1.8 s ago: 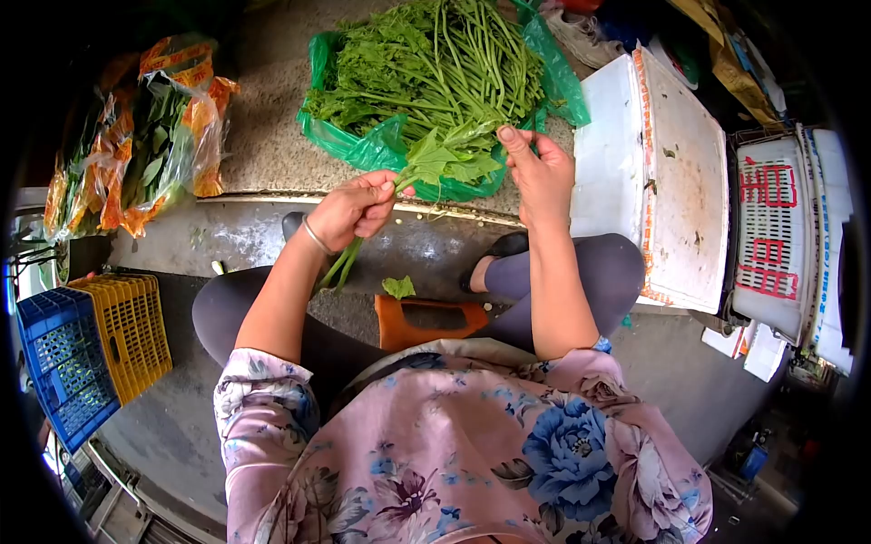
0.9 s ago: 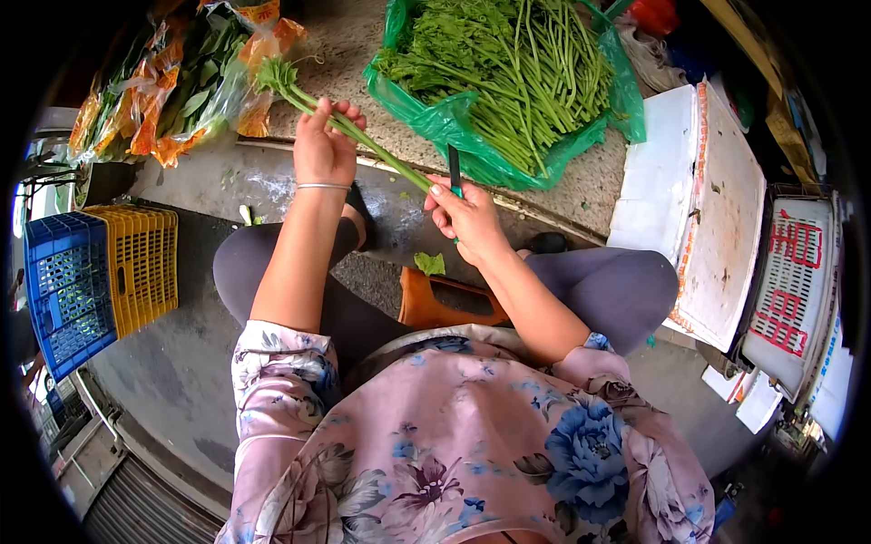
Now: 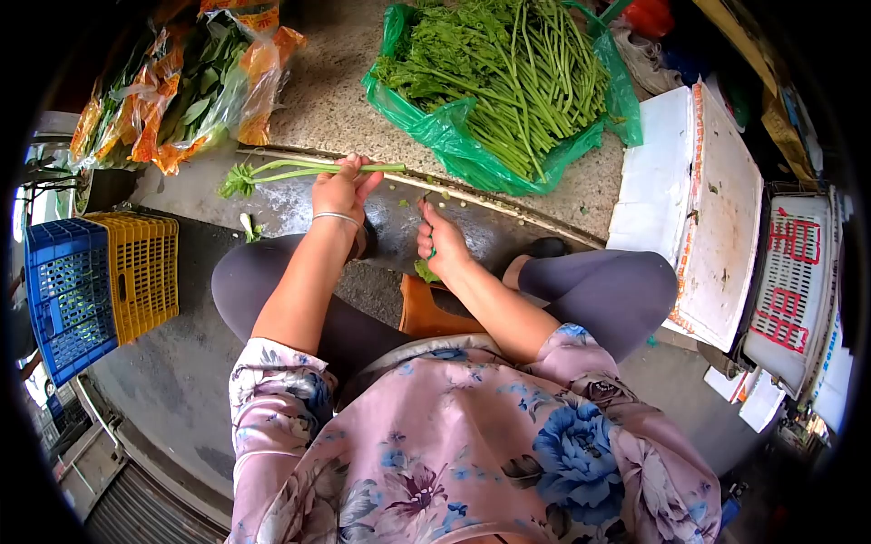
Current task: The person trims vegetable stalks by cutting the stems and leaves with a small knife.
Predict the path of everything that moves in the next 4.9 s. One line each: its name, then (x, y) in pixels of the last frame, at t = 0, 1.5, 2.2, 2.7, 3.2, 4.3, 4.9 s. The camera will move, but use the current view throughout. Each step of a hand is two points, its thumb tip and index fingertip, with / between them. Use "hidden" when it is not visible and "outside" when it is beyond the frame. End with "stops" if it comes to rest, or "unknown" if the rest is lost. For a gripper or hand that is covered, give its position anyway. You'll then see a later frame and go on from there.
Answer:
small green-handled knife: (427, 231) (476, 124) hidden hidden (491, 88) (444, 238) (446, 211)
bunch of leafy green stalks: (316, 169) (410, 109) (390, 120) (333, 109) (361, 95) (362, 102) (358, 111)
left hand: (352, 156)/(356, 156) (444, 158)/(445, 142) (415, 152)/(409, 135) (370, 127)/(365, 116) (397, 120)/(393, 113) (392, 119)/(390, 107) (384, 110)/(383, 114)
right hand: (427, 203)/(420, 213) (457, 122)/(454, 126) (437, 217)/(429, 216) (499, 105)/(505, 95) (472, 87)/(468, 92) (448, 243)/(446, 238) (505, 112)/(511, 113)

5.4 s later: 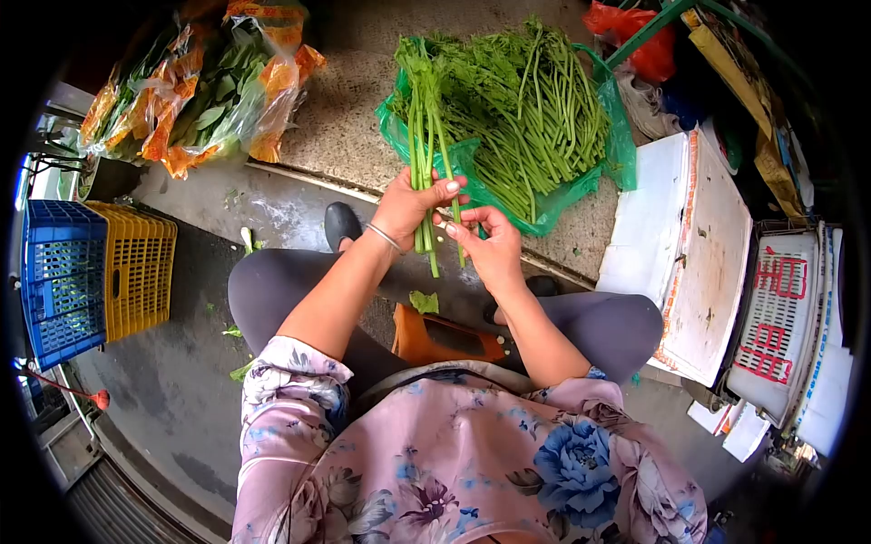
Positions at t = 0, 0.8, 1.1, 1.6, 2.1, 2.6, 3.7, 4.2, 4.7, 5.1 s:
small green-handled knife: (456, 222) (520, 175) (535, 164) (515, 187) (481, 224) hidden (523, 197) hidden hidden hidden
bunch of leafy green stalks: (425, 156) (367, 144) (373, 135) (416, 156) (415, 148) (419, 141) (418, 138) (450, 150) (454, 152) (467, 152)
left hand: (452, 184)/(436, 177) (402, 159)/(396, 145) (404, 156)/(398, 148) (448, 176)/(444, 168) (449, 192)/(437, 181) (449, 199)/(431, 181) (432, 210)/(420, 183) (435, 227)/(430, 200) (435, 230)/(434, 201) (437, 231)/(437, 203)
right hand: (454, 224)/(465, 218) (484, 206)/(488, 197) (533, 169)/(539, 165) (472, 229)/(483, 228) (474, 234)/(480, 231) (470, 126)/(480, 112) (542, 183)/(550, 168) (554, 109)/(547, 99) (571, 88)/(564, 67) (544, 58)/(541, 52)

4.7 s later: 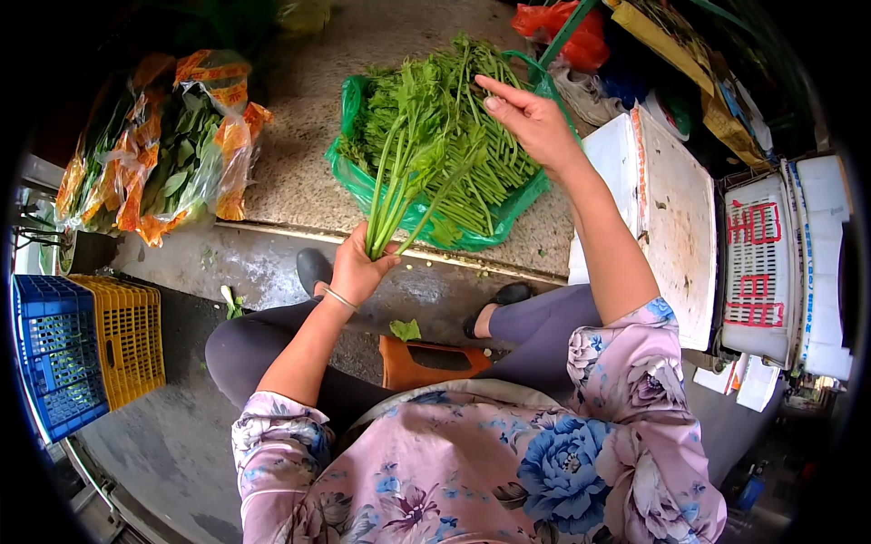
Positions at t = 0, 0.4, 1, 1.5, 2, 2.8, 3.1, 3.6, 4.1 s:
small green-handled knife: hidden hidden (411, 264) hidden hidden hidden hidden (425, 284) hidden
bunch of leafy green stalks: (399, 184) (408, 183) (322, 200) (320, 200) (278, 189) (354, 184) (347, 193) (323, 190) (311, 191)
left hand: (395, 260)/(388, 233) (397, 261)/(391, 235) (359, 214)/(349, 212) (353, 213)/(343, 209) (308, 188)/(307, 182) (403, 204)/(384, 197) (388, 205)/(373, 199) (370, 204)/(355, 198) (349, 192)/(341, 182)
right hand: (488, 102)/(481, 83) (460, 79)/(459, 73) (426, 271)/(410, 263) (405, 306)/(398, 303) (480, 184)/(486, 179) (438, 229)/(449, 222) (441, 233)/(434, 231) (428, 287)/(429, 284) (481, 186)/(488, 185)

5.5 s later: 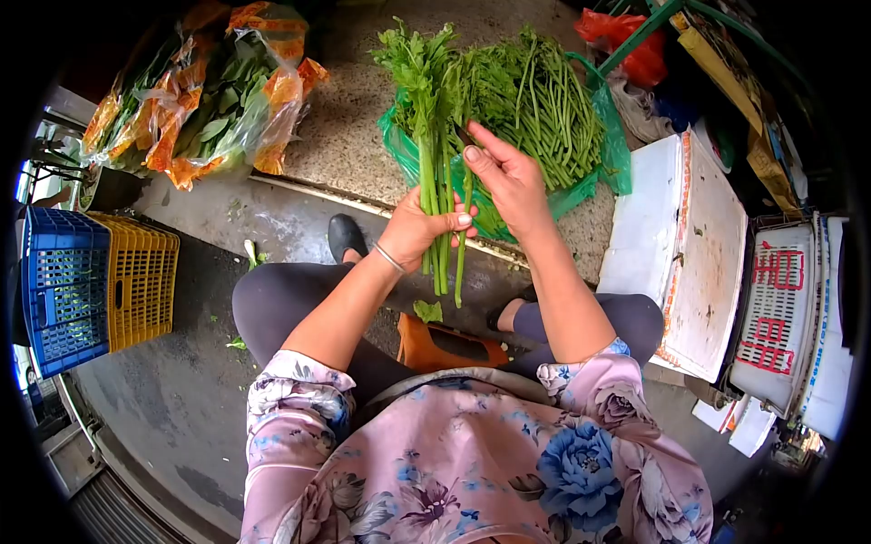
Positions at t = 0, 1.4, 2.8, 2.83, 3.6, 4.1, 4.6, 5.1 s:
small green-handled knife: (465, 137) hidden hidden hidden (487, 261) (564, 196) (564, 244) hidden
bunch of leafy green stalks: (435, 160) (431, 180) (425, 176) (421, 175) (419, 154) (550, 151) (565, 177) (539, 207)
left hand: (467, 217)/(457, 199) (457, 210)/(450, 195) (453, 205)/(446, 194) (451, 200)/(443, 190) (477, 187)/(455, 161) (506, 236)/(510, 200) (486, 228)/(508, 199) (461, 238)/(488, 213)
right hand: (472, 151)/(470, 129) (514, 169)/(497, 158) (538, 156)/(544, 163) (527, 174)/(531, 177) (506, 229)/(498, 228) (524, 198)/(544, 166) (549, 232)/(547, 227) (643, 149)/(649, 150)

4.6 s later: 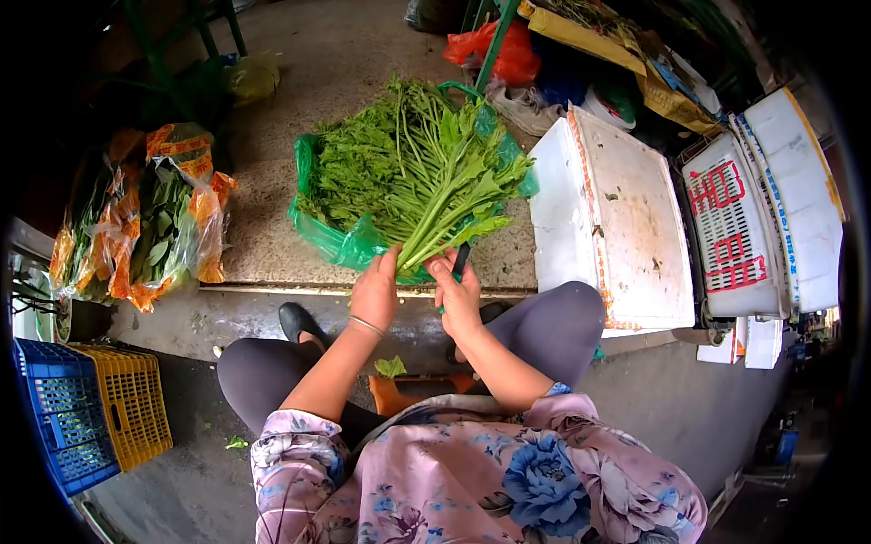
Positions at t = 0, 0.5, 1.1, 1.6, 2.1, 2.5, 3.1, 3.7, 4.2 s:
small green-handled knife: (459, 267) hidden hidden (546, 222) (651, 246) (571, 226) (424, 202) (399, 243) (402, 273)
bunch of leafy green stalks: (446, 207) (440, 241) (448, 212) (528, 223) (636, 260) stops
short green stem pieces: hidden hidden hidden hidden hidden hidden hidden (395, 284) (386, 301)
left hand: (388, 278)/(397, 247) (374, 294)/(389, 264) (447, 294)/(443, 269) (505, 308)/(500, 262) (442, 312)/(434, 287) (367, 277)/(372, 254) (373, 282)/(370, 271) (391, 269)/(387, 267) (387, 301)/(389, 300)
right hand: (438, 262)/(440, 258) (506, 149)/(516, 147) (451, 240)/(451, 229) (514, 233)/(521, 226) (638, 263)/(655, 254) (453, 206)/(447, 205) (413, 217)/(420, 217) (379, 249)/(387, 247) (382, 281)/(392, 279)

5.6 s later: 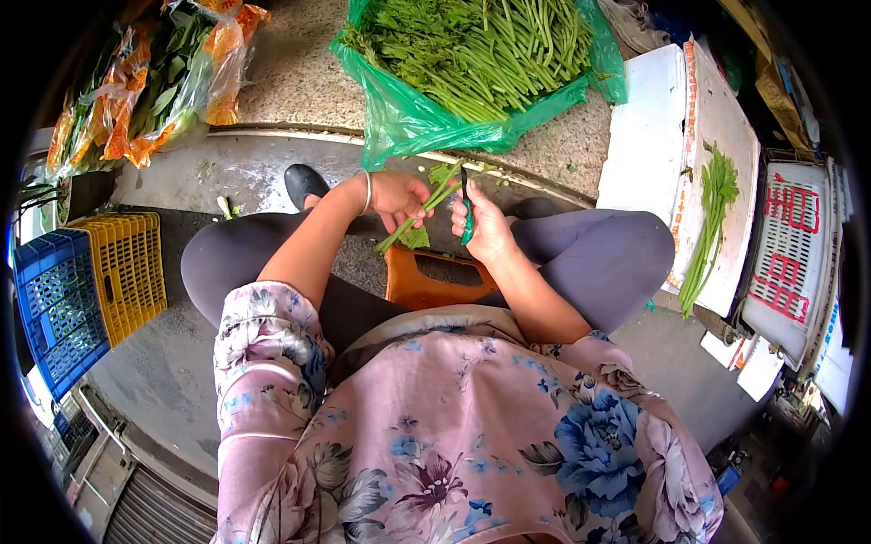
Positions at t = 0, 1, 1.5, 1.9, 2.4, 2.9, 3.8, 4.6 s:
small green-handled knife: (465, 207) (447, 200) (465, 210) (533, 156) hidden hidden (486, 130) (473, 179)
short green stem pieces: (419, 212) (406, 134) (419, 135) (512, 94) (586, 129) (583, 119) stops
single thin green stalk: hidden hidden hidden hidden hidden hidden (435, 150) (427, 173)
left hand: (425, 218)/(428, 218) (408, 129)/(409, 131) (423, 131)/(423, 131) (462, 115)/(457, 111) (448, 134)/(444, 132) (437, 126)/(435, 124) (438, 123)/(441, 131) (435, 155)/(439, 166)
right hand: (474, 181)/(457, 189) (463, 174)/(435, 184) (476, 178)/(451, 192) (520, 132)/(518, 127) (592, 151)/(581, 146) (458, 87)/(465, 82) (455, 131)/(455, 136) (473, 156)/(462, 144)

